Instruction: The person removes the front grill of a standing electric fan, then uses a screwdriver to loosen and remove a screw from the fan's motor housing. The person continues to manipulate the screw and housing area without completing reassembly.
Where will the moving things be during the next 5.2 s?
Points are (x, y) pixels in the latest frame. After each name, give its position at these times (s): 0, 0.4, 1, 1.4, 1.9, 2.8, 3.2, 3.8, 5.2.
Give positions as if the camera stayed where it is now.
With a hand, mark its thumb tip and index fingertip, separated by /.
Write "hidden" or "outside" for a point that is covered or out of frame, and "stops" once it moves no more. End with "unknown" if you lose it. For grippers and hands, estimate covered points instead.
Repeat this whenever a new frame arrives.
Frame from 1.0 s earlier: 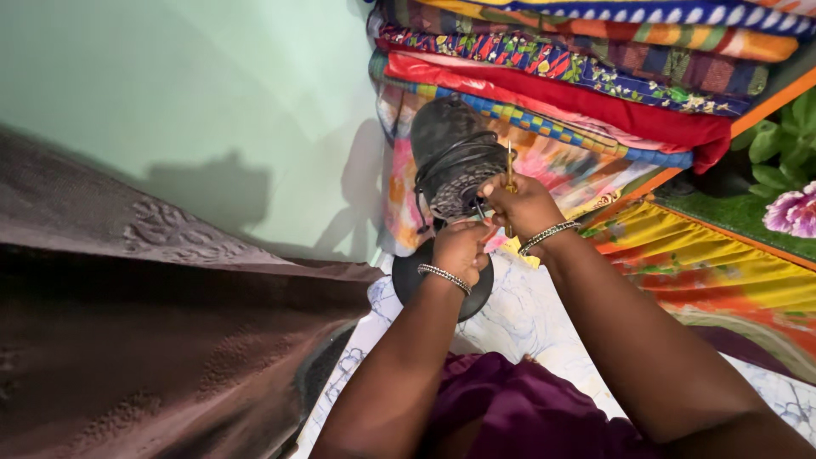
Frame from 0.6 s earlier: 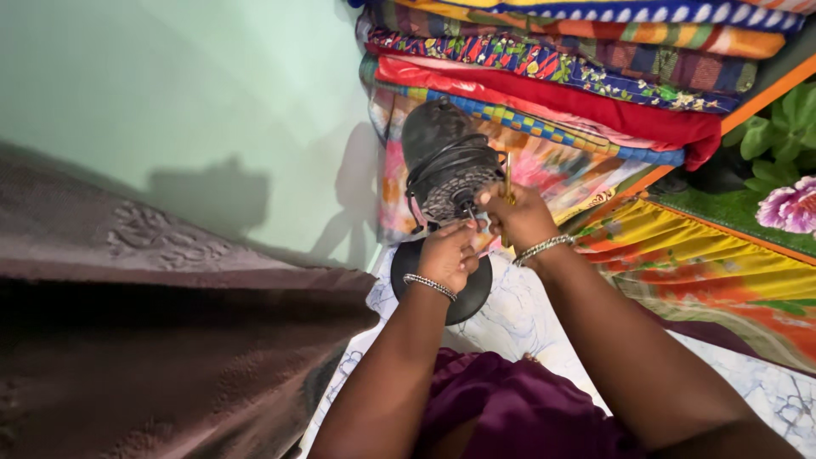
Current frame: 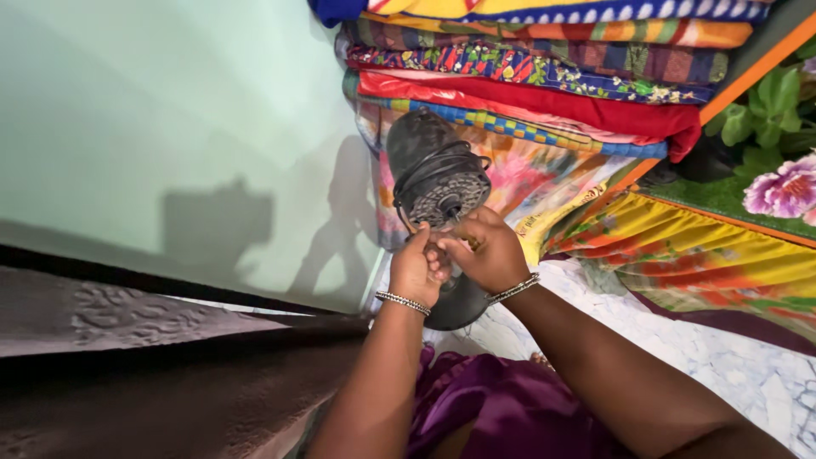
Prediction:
small yellow-handled screwdriver: (473, 242) (462, 246) (480, 227) (490, 215) (477, 220) (472, 212) (482, 200) (488, 225) (483, 195)
left hand: (424, 224)/(438, 239) (423, 227)/(430, 241) (405, 232)/(408, 244) (406, 224)/(416, 249) (450, 239)/(448, 242) (466, 241)/(462, 238) (469, 232)/(464, 244) stops
right hand: (447, 245)/(452, 236) (440, 248)/(441, 238) (432, 294)/(406, 277) (462, 218)/(464, 214) (460, 222)/(460, 215) (451, 212)/(463, 216) (462, 209)/(468, 217) (460, 215)/(464, 224) (462, 202)/(465, 212)

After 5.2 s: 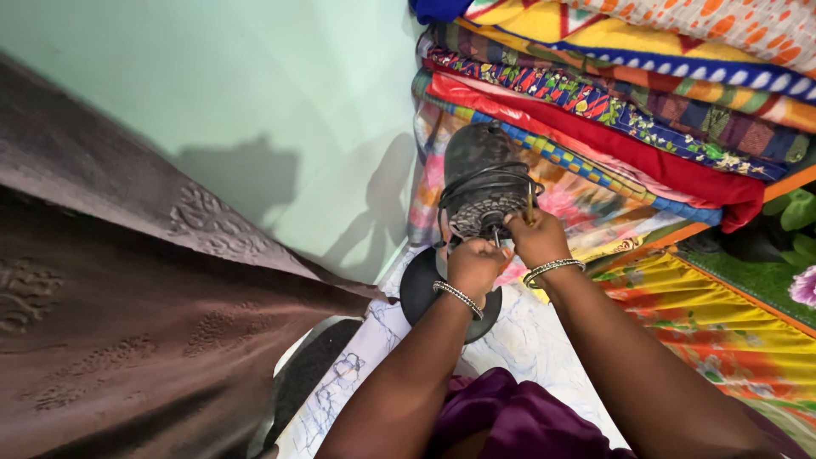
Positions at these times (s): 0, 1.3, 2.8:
small yellow-handled screwdriver: (530, 214) (493, 248) hidden
left hand: (508, 250)/(499, 260) (466, 239)/(468, 238) (512, 248)/(508, 258)
right hand: (508, 216)/(509, 226) (477, 250)/(482, 243) (510, 230)/(512, 243)

